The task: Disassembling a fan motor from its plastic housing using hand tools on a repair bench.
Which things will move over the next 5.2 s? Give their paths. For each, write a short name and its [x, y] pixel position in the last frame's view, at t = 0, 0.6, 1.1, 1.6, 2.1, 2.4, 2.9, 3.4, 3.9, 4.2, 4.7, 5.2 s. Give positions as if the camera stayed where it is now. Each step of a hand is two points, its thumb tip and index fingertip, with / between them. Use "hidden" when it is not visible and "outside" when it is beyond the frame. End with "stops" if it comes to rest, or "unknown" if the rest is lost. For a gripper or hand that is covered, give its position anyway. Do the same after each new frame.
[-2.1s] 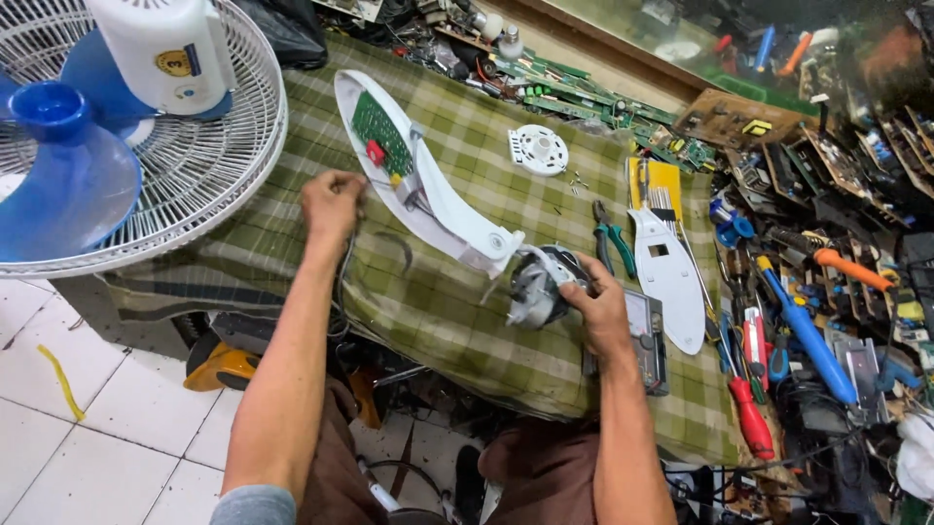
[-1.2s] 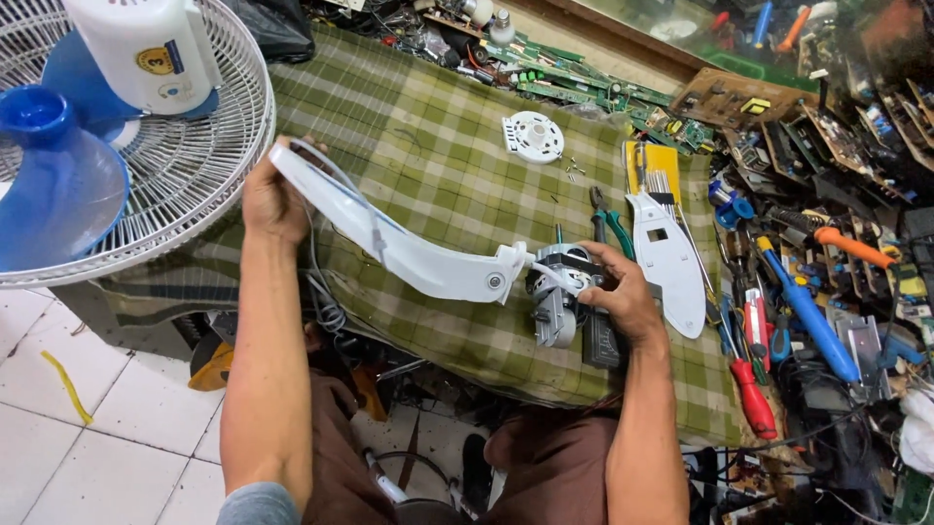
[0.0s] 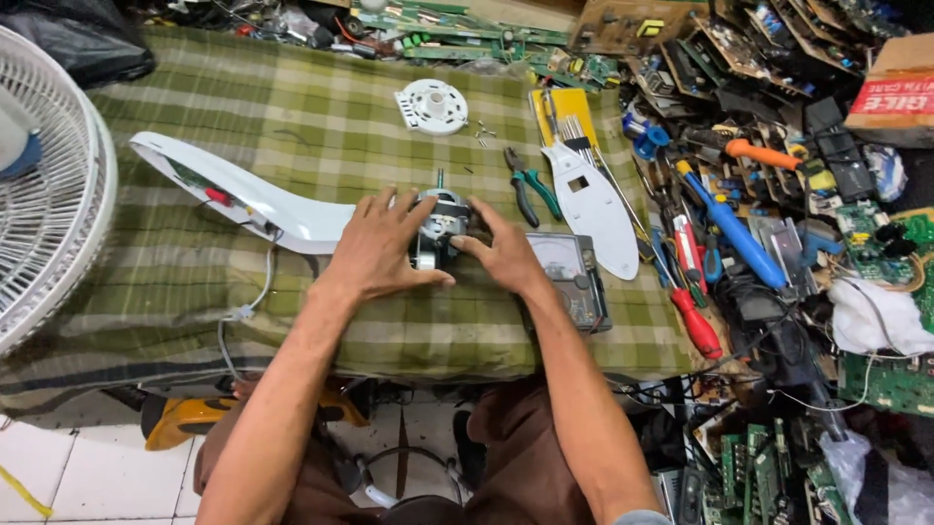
long red-handled screwdriver: [680, 298] [680, 298] [679, 297] [672, 368] [522, 436] [519, 441] [515, 443] [521, 449] [512, 445] [510, 445] [513, 444] [524, 445]
left hand: [450, 284]/[437, 199] [452, 279]/[438, 202] [472, 252]/[477, 208] [478, 216]/[468, 182] [471, 180]/[460, 198] [469, 178]/[454, 199] [468, 180]/[451, 199] [468, 179]/[455, 198] [469, 178]/[459, 197] [470, 177]/[457, 198] [469, 157]/[463, 168] [464, 185]/[462, 194]
right hand: [456, 241]/[467, 197] [612, 271]/[628, 252] [683, 328]/[702, 315] [668, 409]/[686, 370] [531, 484]/[538, 442] [527, 487]/[535, 445] [525, 490]/[529, 444] [528, 496]/[536, 453] [522, 494]/[526, 448] [520, 493]/[522, 449] [533, 487]/[515, 442] [549, 484]/[524, 443]

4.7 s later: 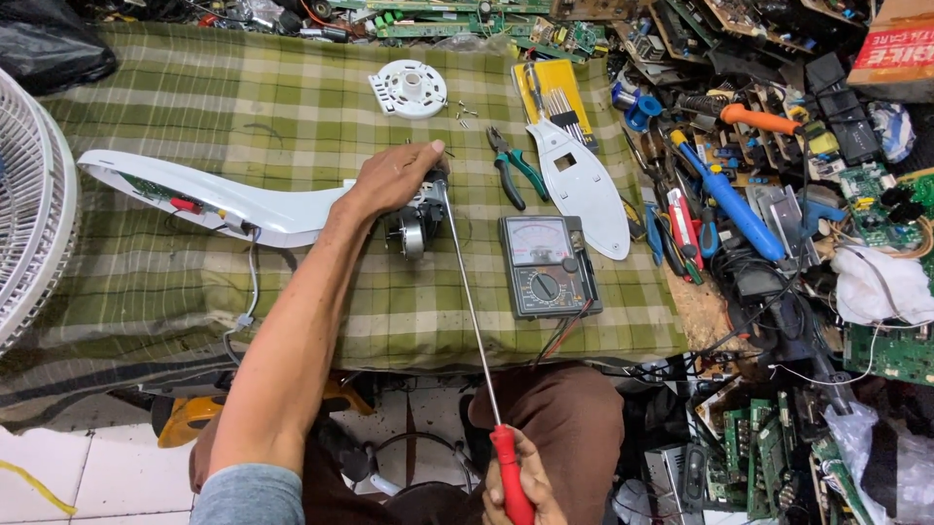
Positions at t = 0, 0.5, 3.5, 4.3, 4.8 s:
long red-handled screwdriver: [502, 433] [512, 434] [501, 446] [618, 421] [664, 273]
left hand: [440, 141]/[439, 153] [440, 170]/[440, 179] [447, 169]/[439, 170] [444, 156]/[443, 159] [408, 275]/[393, 182]
right hand: [524, 475]/[506, 430] [538, 472]/[514, 431] [517, 447]/[501, 440] [613, 463]/[640, 425] [626, 283]/[651, 259]

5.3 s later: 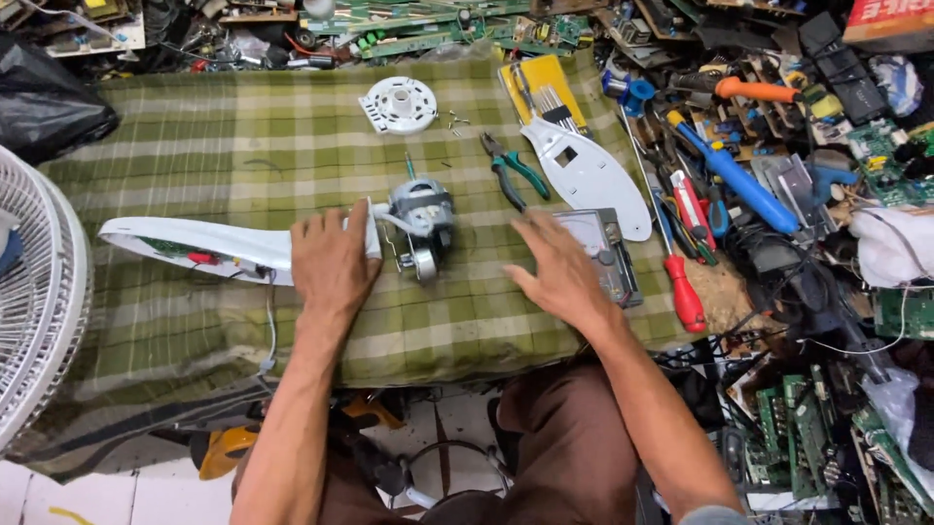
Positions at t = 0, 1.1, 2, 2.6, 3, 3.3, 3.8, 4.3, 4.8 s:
white plastic fan housing with attached motor: [285, 254] [295, 276] [294, 276] [294, 276] [296, 274] [299, 272] [304, 253] [316, 248] [325, 259]
left hand: [376, 256]/[366, 212] [384, 291]/[393, 224] [406, 287]/[404, 262] [405, 285]/[405, 261] [405, 285]/[408, 257] [404, 282]/[407, 253] [398, 273]/[409, 243] [387, 278]/[383, 259] [398, 308]/[396, 300]
right hand: [510, 275]/[514, 226] [445, 289]/[459, 223] [445, 287]/[458, 223] [445, 284]/[458, 221] [448, 282]/[460, 217] [445, 283]/[461, 215] [445, 278]/[470, 222] [473, 281]/[473, 221] [448, 276]/[464, 222]

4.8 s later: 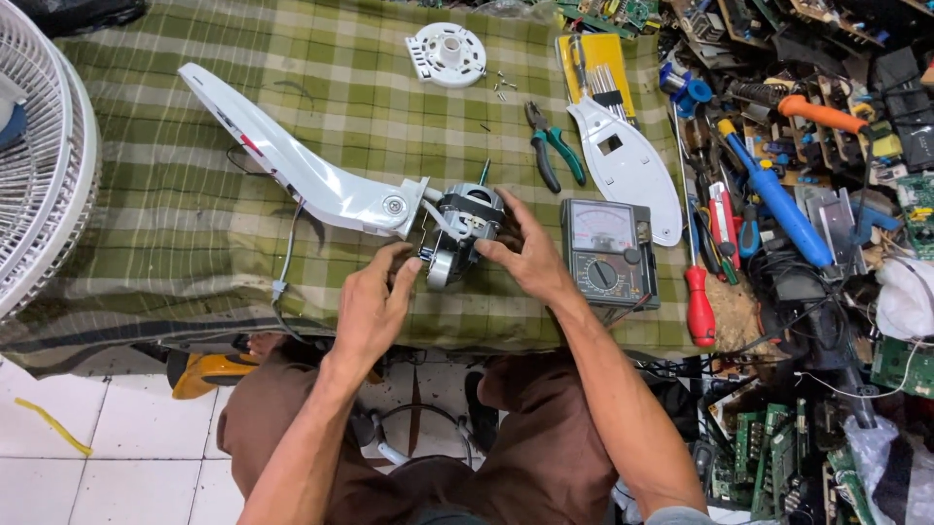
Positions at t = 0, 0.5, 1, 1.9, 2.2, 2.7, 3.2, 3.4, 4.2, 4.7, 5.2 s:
white plastic fan housing with attached motor: [347, 200] [346, 200] [335, 209] [333, 209] [347, 209] [338, 201] [357, 145] [339, 160] [333, 171] [338, 185] [355, 186]
green-handled pliers: [544, 136] [544, 136] [544, 136] [500, 205] [504, 203] [509, 196] [499, 207] [484, 215] [506, 297] [500, 299] [495, 341]
left hand: [415, 266]/[412, 257] [421, 264]/[424, 256] [418, 259]/[420, 250] [379, 256]/[369, 262] [422, 259]/[358, 237] [384, 214]/[358, 226] [434, 207]/[404, 196] [432, 232]/[399, 218] [428, 234]/[383, 250] [434, 244]/[388, 244] [448, 262]/[407, 249]
right hand: [473, 242]/[496, 189] [470, 246]/[491, 193] [490, 227]/[507, 189] [484, 219]/[499, 246] [462, 230]/[482, 235] [470, 222]/[495, 233] [454, 248]/[484, 246] [450, 250]/[465, 232] [500, 322]/[512, 326] [497, 328]/[502, 325] [483, 371]/[483, 371]

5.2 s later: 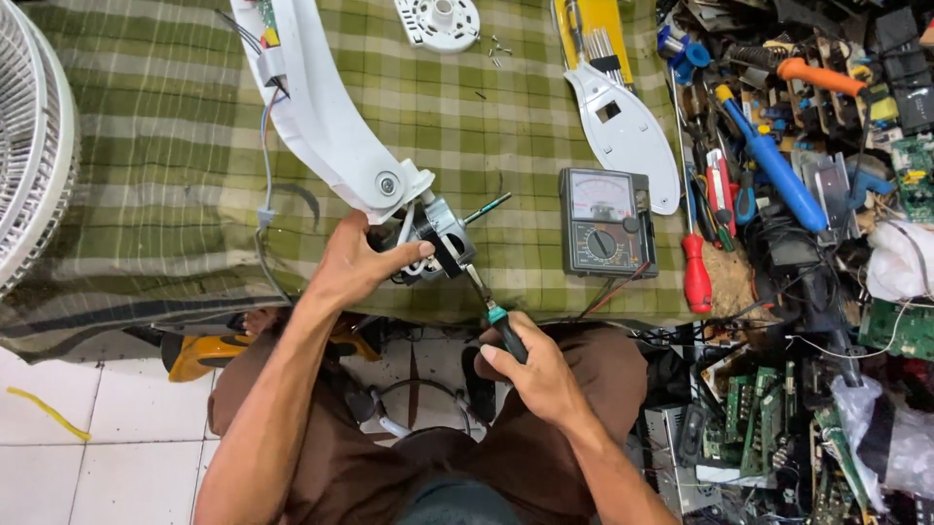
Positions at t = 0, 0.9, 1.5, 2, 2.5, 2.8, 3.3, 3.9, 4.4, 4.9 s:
white plastic fan housing with attached motor: [350, 157] [356, 159] [361, 160] [361, 165] [358, 163] [360, 162] [393, 216] [429, 223] [362, 170] [369, 177]
green-handled pliers: [496, 314] [495, 313] [494, 315] [496, 316] [491, 322] [494, 317] [504, 331] [506, 339] [490, 323] [498, 321]
left hand: [449, 235]/[405, 223] [440, 245]/[409, 214] [435, 244]/[409, 220] [438, 239]/[413, 229] [439, 243]/[408, 236] [435, 249]/[400, 226] [444, 284]/[412, 258] [454, 291]/[435, 257] [439, 252]/[390, 250] [439, 259]/[405, 231]
right hand: [485, 344]/[485, 343] [484, 338]/[490, 341] [486, 354]/[492, 318] [490, 346]/[491, 329] [477, 339]/[481, 325] [479, 359]/[480, 322] [492, 370]/[501, 329] [490, 362]/[491, 344] [470, 354]/[471, 322] [489, 359]/[498, 307]

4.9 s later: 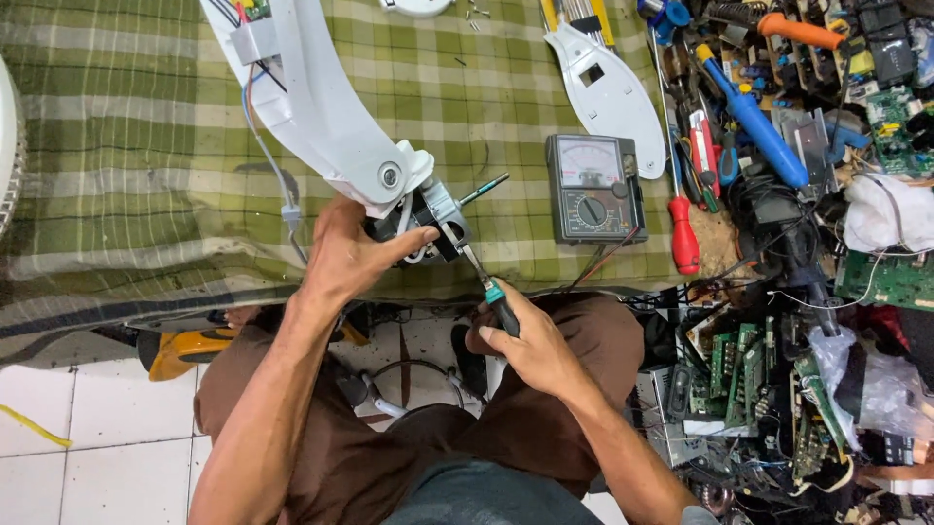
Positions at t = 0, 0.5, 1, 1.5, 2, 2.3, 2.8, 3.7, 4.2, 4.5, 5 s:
white plastic fan housing with attached motor: [353, 149] [354, 149] [349, 140] [369, 162] [353, 151] [360, 159] [360, 164] [341, 145] [361, 147] [326, 161] [301, 143]
green-handled pliers: [493, 293] [492, 293] [486, 294] [499, 298] [489, 299] [497, 296] [495, 298] [529, 273] [509, 249] [505, 214] [492, 173]
left hand: [432, 231]/[393, 205] [430, 228]/[393, 195] [428, 227]/[390, 210] [436, 238]/[400, 214] [429, 237]/[390, 219] [433, 242]/[396, 220] [431, 241]/[393, 226] [428, 236]/[385, 220] [415, 227]/[374, 193] [406, 236]/[370, 199] [400, 224]/[357, 197]
right hand: [486, 331]/[491, 279] [488, 327]/[496, 273] [475, 324]/[476, 277] [498, 334]/[502, 283] [476, 332]/[481, 279] [488, 337]/[495, 281] [491, 321]/[485, 275] [519, 309]/[517, 302] [509, 290]/[527, 285] [505, 220]/[530, 207] [500, 142]/[518, 160]

